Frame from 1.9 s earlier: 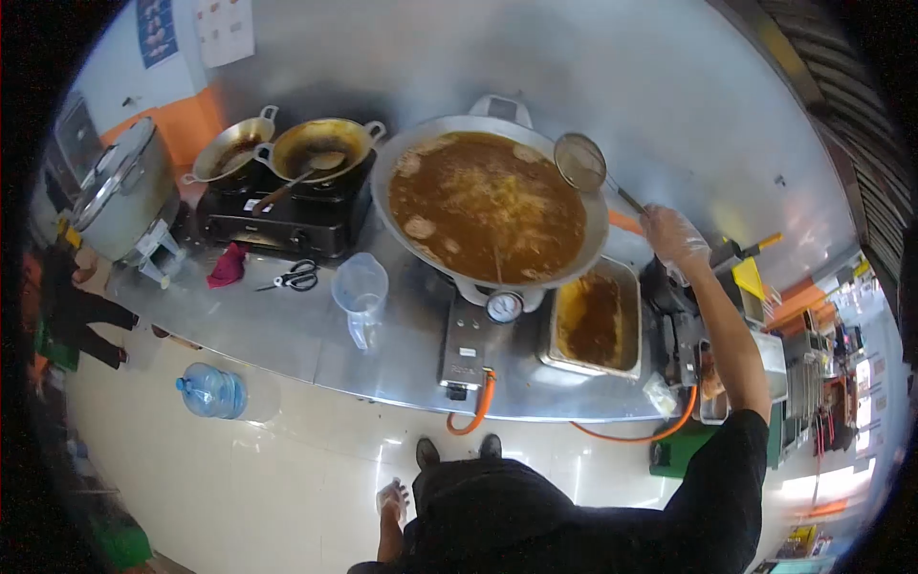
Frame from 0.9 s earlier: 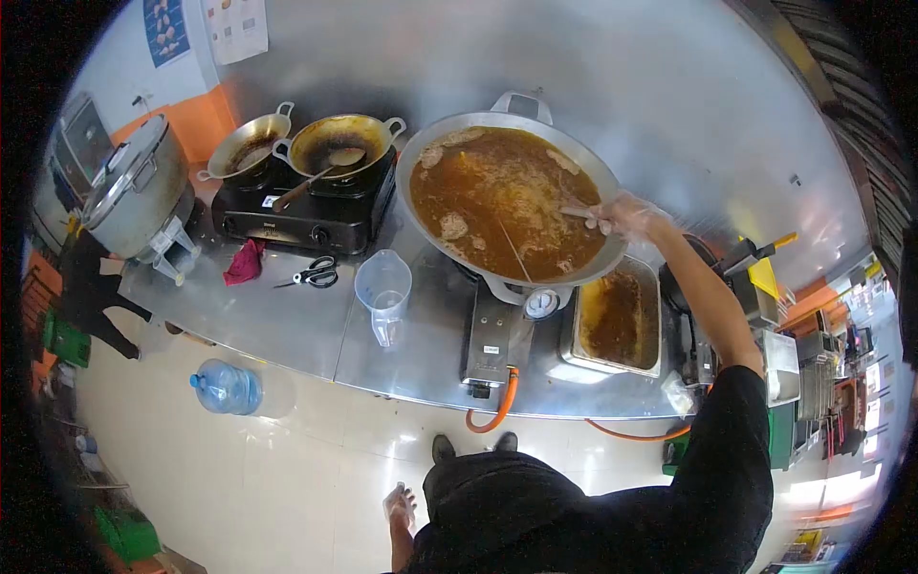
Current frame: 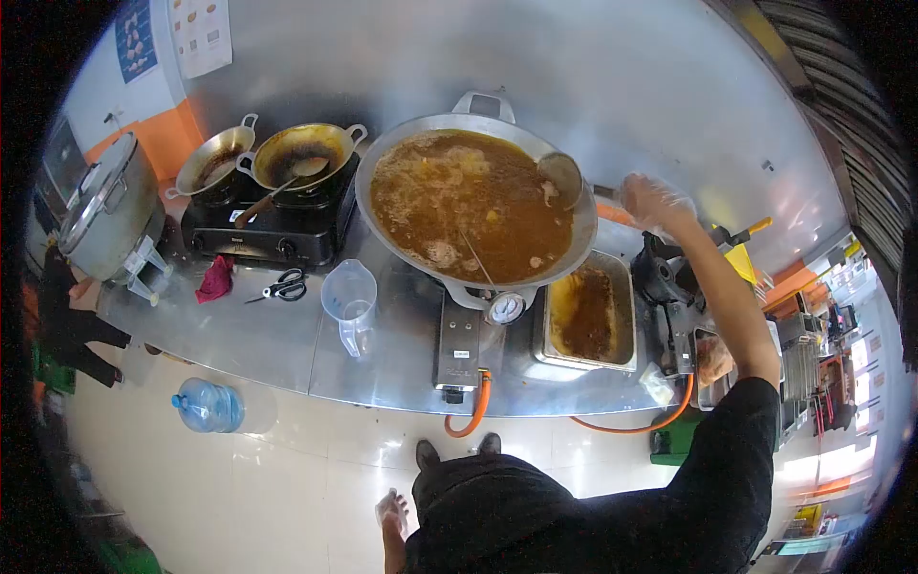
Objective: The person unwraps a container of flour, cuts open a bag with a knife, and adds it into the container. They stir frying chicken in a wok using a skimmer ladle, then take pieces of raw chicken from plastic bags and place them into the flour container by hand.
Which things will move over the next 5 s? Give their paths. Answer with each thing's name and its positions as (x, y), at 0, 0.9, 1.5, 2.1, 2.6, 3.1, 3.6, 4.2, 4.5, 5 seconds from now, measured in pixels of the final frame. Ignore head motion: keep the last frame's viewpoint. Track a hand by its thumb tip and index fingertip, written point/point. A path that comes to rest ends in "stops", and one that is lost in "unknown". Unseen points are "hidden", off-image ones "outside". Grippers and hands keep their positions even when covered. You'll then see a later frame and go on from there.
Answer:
metal mesh skimmer ladle: (564, 181) (499, 212) (533, 205) (543, 200) (570, 219) (506, 197) (506, 170) (554, 177) (538, 138) (484, 161)
right hand: (626, 199)/(631, 200) (524, 216)/(525, 232) (608, 235)/(605, 226) (644, 254)/(635, 235) (605, 228)/(603, 221) (527, 198)/(530, 216) (560, 192)/(563, 202) (611, 202)/(616, 201) (612, 183)/(616, 181) (545, 195)/(544, 193)

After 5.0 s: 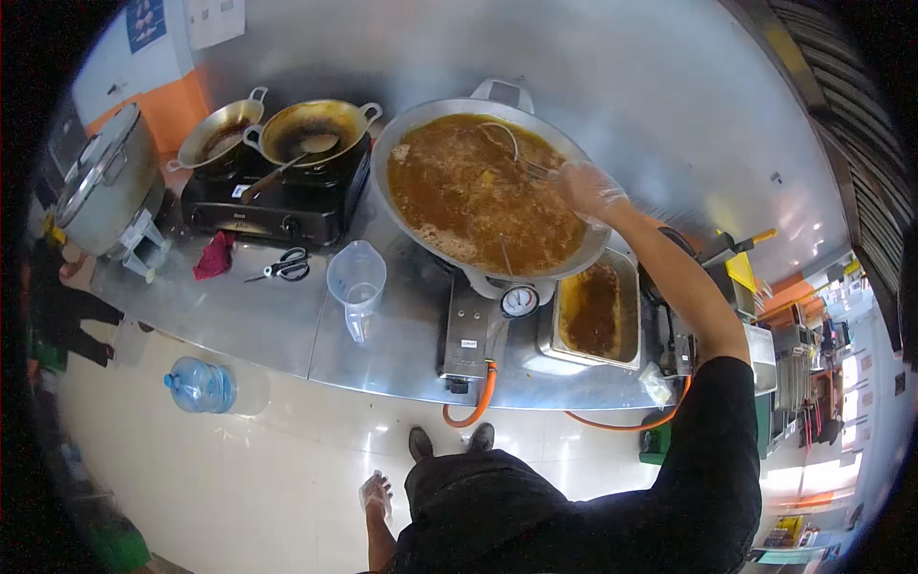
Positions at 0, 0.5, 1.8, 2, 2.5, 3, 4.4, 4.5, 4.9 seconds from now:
metal mesh skimmer ladle: (506, 149) (509, 201) (512, 129) (514, 147) (628, 218) (598, 307) (604, 303) stops
left hand: (376, 472)/(381, 473) (383, 484)/(388, 487) (375, 472)/(379, 474) (369, 466)/(372, 468) (382, 470)/(383, 472) (474, 446)/(468, 439) (730, 372)/(719, 364) stops
right hand: (566, 188)/(565, 187) (537, 199)/(547, 223) (597, 208)/(592, 182) (597, 213)/(597, 208) (679, 322)/(657, 337) (616, 381)/(614, 368) (737, 359)/(734, 354) (729, 357)/(726, 351) (738, 353)/(734, 347)

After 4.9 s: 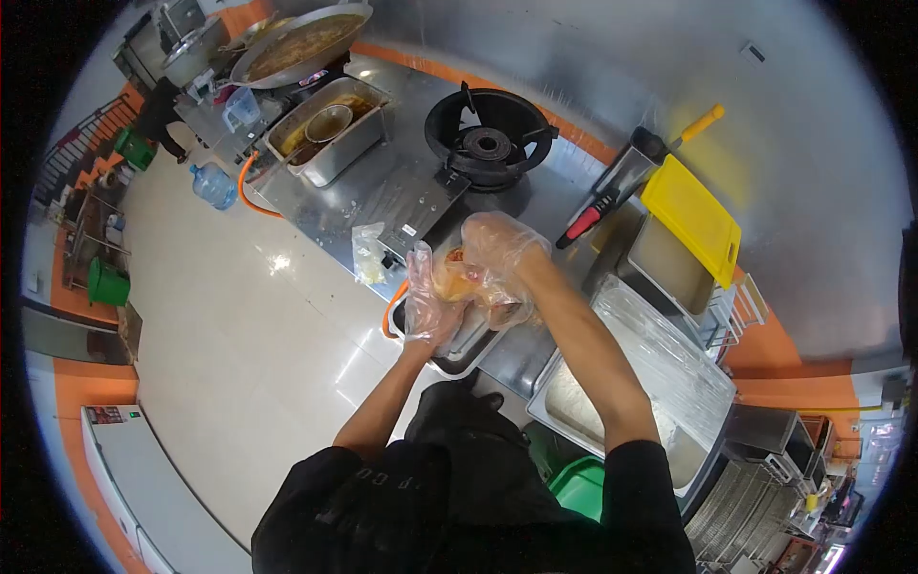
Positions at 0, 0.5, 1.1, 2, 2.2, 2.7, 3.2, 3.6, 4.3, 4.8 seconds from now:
clear plastic bag of raw chicken: (459, 280) (456, 270) (459, 273) (445, 270) (439, 287) (448, 285) (437, 284) (451, 283) stops
tapered raw chicken piece: hidden (514, 229) (638, 482) (613, 389) stops
broad raw chicken piece: hidden hidden hidden hidden hidden hidden (441, 271) (486, 253) (669, 434) (648, 412)
left hand: (470, 293)/(422, 252) (466, 292)/(421, 250) (476, 305)/(442, 271) (476, 297)/(435, 250) (458, 301)/(422, 258) (454, 292)/(412, 260) (455, 289)/(416, 257) (455, 295)/(437, 258) (464, 296)/(445, 264) (463, 298)/(446, 266)
right hand: (471, 255)/(478, 244) (549, 223)/(550, 207) (691, 472)/(704, 450) (480, 273)/(477, 262) (451, 278)/(458, 271) (456, 282)/(460, 275) (450, 280)/(449, 269) (500, 268)/(506, 250) (677, 436)/(691, 418) (662, 419)/(654, 398)

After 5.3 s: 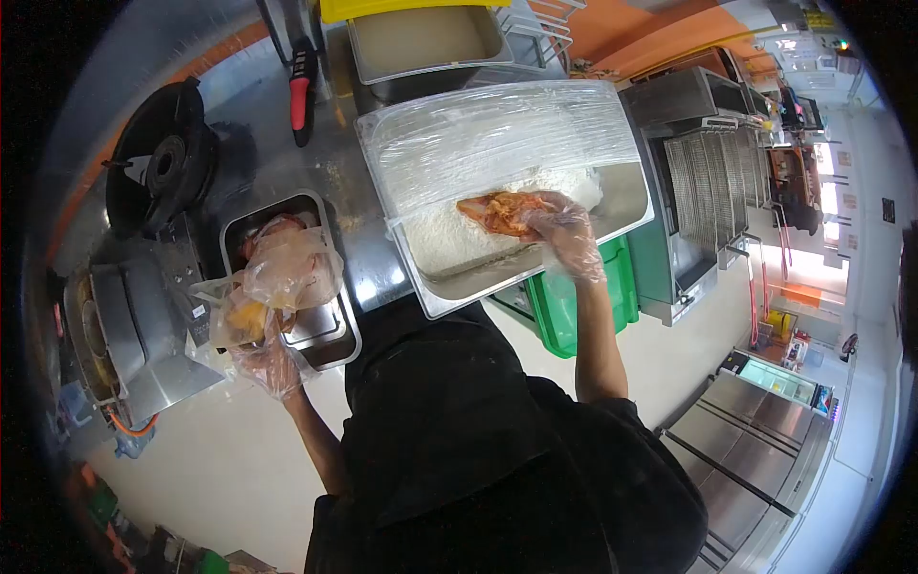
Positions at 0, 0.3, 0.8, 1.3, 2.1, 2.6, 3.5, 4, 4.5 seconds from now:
clear plastic bag of raw chicken: (264, 298) (263, 298) (264, 299) (261, 297) (248, 320) (231, 340) (222, 339) (226, 354) (238, 333)
broad raw chicken piece: (522, 210) (513, 197) (499, 203) (499, 199) (478, 197) stops
left hand: (273, 314)/(236, 315) (272, 313)/(235, 314) (273, 313)/(236, 313) (272, 313)/(235, 312) (259, 325)/(233, 320) (255, 326)/(215, 329) (266, 324)/(219, 325) (271, 336)/(216, 339) (262, 319)/(207, 328)
right hand: (528, 212)/(528, 198) (529, 217)/(526, 200) (490, 216)/(509, 201) (485, 203)/(497, 198) (221, 319)/(218, 310) (230, 349)/(222, 331) (213, 352)/(206, 328) (197, 358)/(197, 341) (240, 332)/(237, 319)

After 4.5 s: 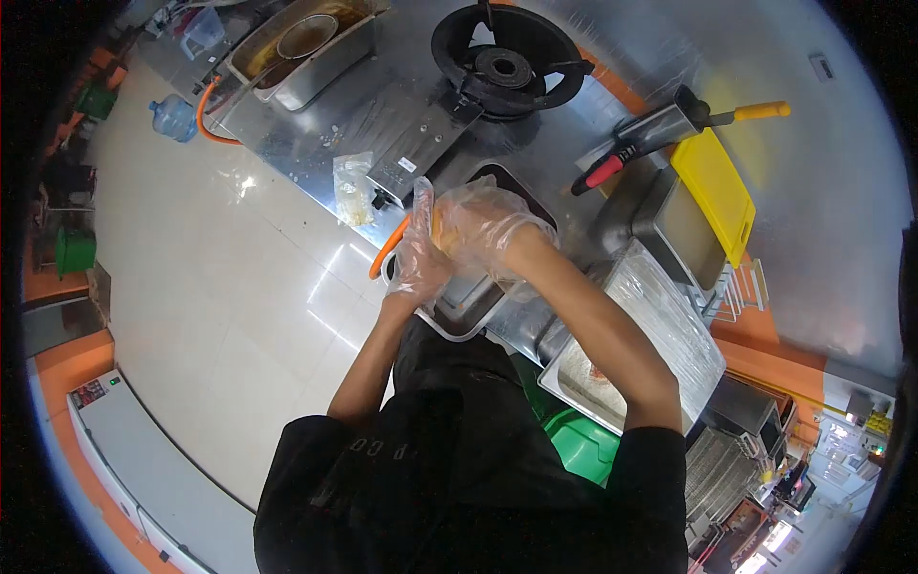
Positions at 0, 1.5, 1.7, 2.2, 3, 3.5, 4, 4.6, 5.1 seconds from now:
clear plastic bag of raw chicken: (446, 230) (465, 231) (475, 225) (458, 229) (457, 227) (470, 220) (471, 223) (474, 227) (470, 217)
plump raw chicken piece: hidden hidden hidden (471, 216) (491, 216) (575, 226) outside (617, 365) (617, 365)
left hand: (464, 246)/(426, 190) (461, 257)/(441, 216) (467, 260)/(446, 220) (467, 255)/(426, 195) (459, 253)/(425, 198) (466, 256)/(429, 200) (469, 266)/(445, 212) (474, 262)/(457, 217) (479, 261)/(447, 201)
right hand: (461, 235)/(464, 225) (449, 235)/(456, 229) (450, 232)/(453, 217) (475, 224)/(485, 220) (508, 218)/(508, 209) (628, 240)/(604, 201) (641, 500)/(658, 470) (652, 385)/(661, 382) (572, 286)/(574, 259)

